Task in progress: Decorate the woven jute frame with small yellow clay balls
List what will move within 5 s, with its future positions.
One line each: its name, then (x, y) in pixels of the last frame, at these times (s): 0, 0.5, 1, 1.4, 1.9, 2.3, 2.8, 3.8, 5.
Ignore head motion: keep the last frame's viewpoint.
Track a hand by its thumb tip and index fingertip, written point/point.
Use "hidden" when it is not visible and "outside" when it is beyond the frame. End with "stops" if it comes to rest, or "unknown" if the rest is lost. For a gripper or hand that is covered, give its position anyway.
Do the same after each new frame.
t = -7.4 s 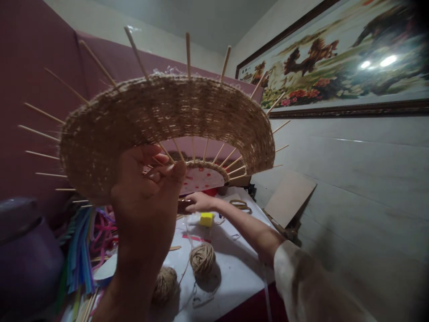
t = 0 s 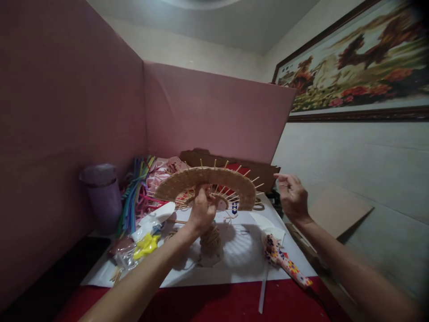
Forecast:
woven jute fan frame: (208, 185) (206, 195) (202, 188) (204, 189) (205, 192) (204, 212) (207, 228) (221, 226) (240, 218)
left hand: (218, 198)/(213, 187) (217, 210)/(212, 197) (213, 203)/(208, 192) (212, 200)/(207, 191) (212, 204)/(207, 195) (206, 228)/(204, 216) (197, 261)/(190, 244) (187, 234)/(191, 227) unknown
right hand: (281, 178)/(274, 177) (246, 198)/(248, 183) (244, 196)/(246, 180) (247, 198)/(248, 184) (251, 205)/(250, 195) (257, 220)/(254, 211) (260, 256)/(252, 247) (214, 199)/(216, 204) (264, 218)/(260, 209)

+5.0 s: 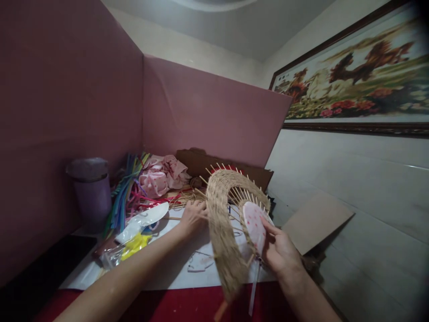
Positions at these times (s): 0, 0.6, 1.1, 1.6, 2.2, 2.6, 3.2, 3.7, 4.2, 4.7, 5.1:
woven jute fan frame: (235, 219) (210, 193) (199, 204) (196, 211) (196, 216) (202, 212) stops
bag of yellow clay block: (131, 251) (131, 251) (131, 251) (131, 251) (131, 251) (119, 250) hidden hidden hidden hidden (114, 269)
half white paper plate: (149, 216) (149, 216) (149, 216) hidden hidden hidden hidden (131, 222) (143, 234) (145, 246) (144, 243)
right hand: (258, 220)/(255, 211) (221, 221)/(227, 218) (204, 232)/(210, 229) (201, 236)/(204, 235) (202, 260)/(194, 249) (193, 242)/(187, 229) (194, 243)/(189, 231) (192, 242)/(188, 230) (195, 237)/(192, 228) (194, 240)/(191, 230) (193, 243)/(190, 235)

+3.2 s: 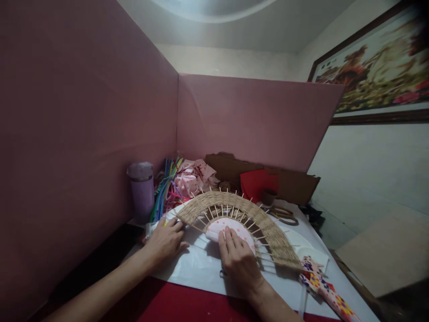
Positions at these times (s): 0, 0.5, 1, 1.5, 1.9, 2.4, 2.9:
half white paper plate: hidden (171, 217) (180, 229) (182, 240) (180, 237) stops
left hand: (188, 245)/(184, 238) (178, 231)/(178, 228) (177, 229)/(174, 233) (178, 234)/(178, 238) (182, 224)/(182, 227) (186, 194)/(187, 196) (184, 187)/(185, 188)
right hand: (226, 246)/(220, 233) (224, 244)/(220, 232) (227, 241)/(223, 230) (226, 243)/(222, 233) (225, 246)/(222, 237) (223, 247)/(221, 243) (223, 250)/(221, 249)

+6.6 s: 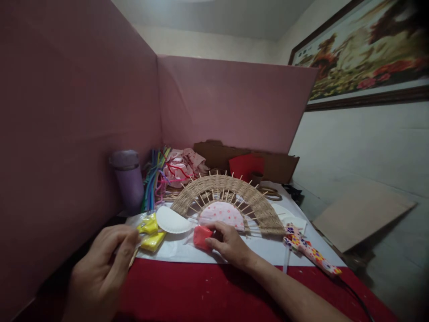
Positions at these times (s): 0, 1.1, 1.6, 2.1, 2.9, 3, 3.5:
bag of white clay: hidden (145, 224) (142, 216) (151, 201) (179, 228) (180, 226) (187, 224)
bag of red clay: (202, 237) (199, 238) (198, 238) (199, 238) (197, 237) (197, 237) (194, 232)
left hand: (129, 240)/(134, 229) (126, 229)/(148, 219) (137, 221)/(150, 204) (152, 202)/(151, 204) (179, 229)/(176, 236) (178, 225)/(176, 230) (177, 223)/(184, 215)
right hand: (207, 241)/(202, 229) (210, 237)/(204, 235) (210, 238)/(204, 237) (211, 240)/(205, 236) (208, 237)/(203, 236) (208, 237)/(202, 236) (208, 226)/(202, 225)

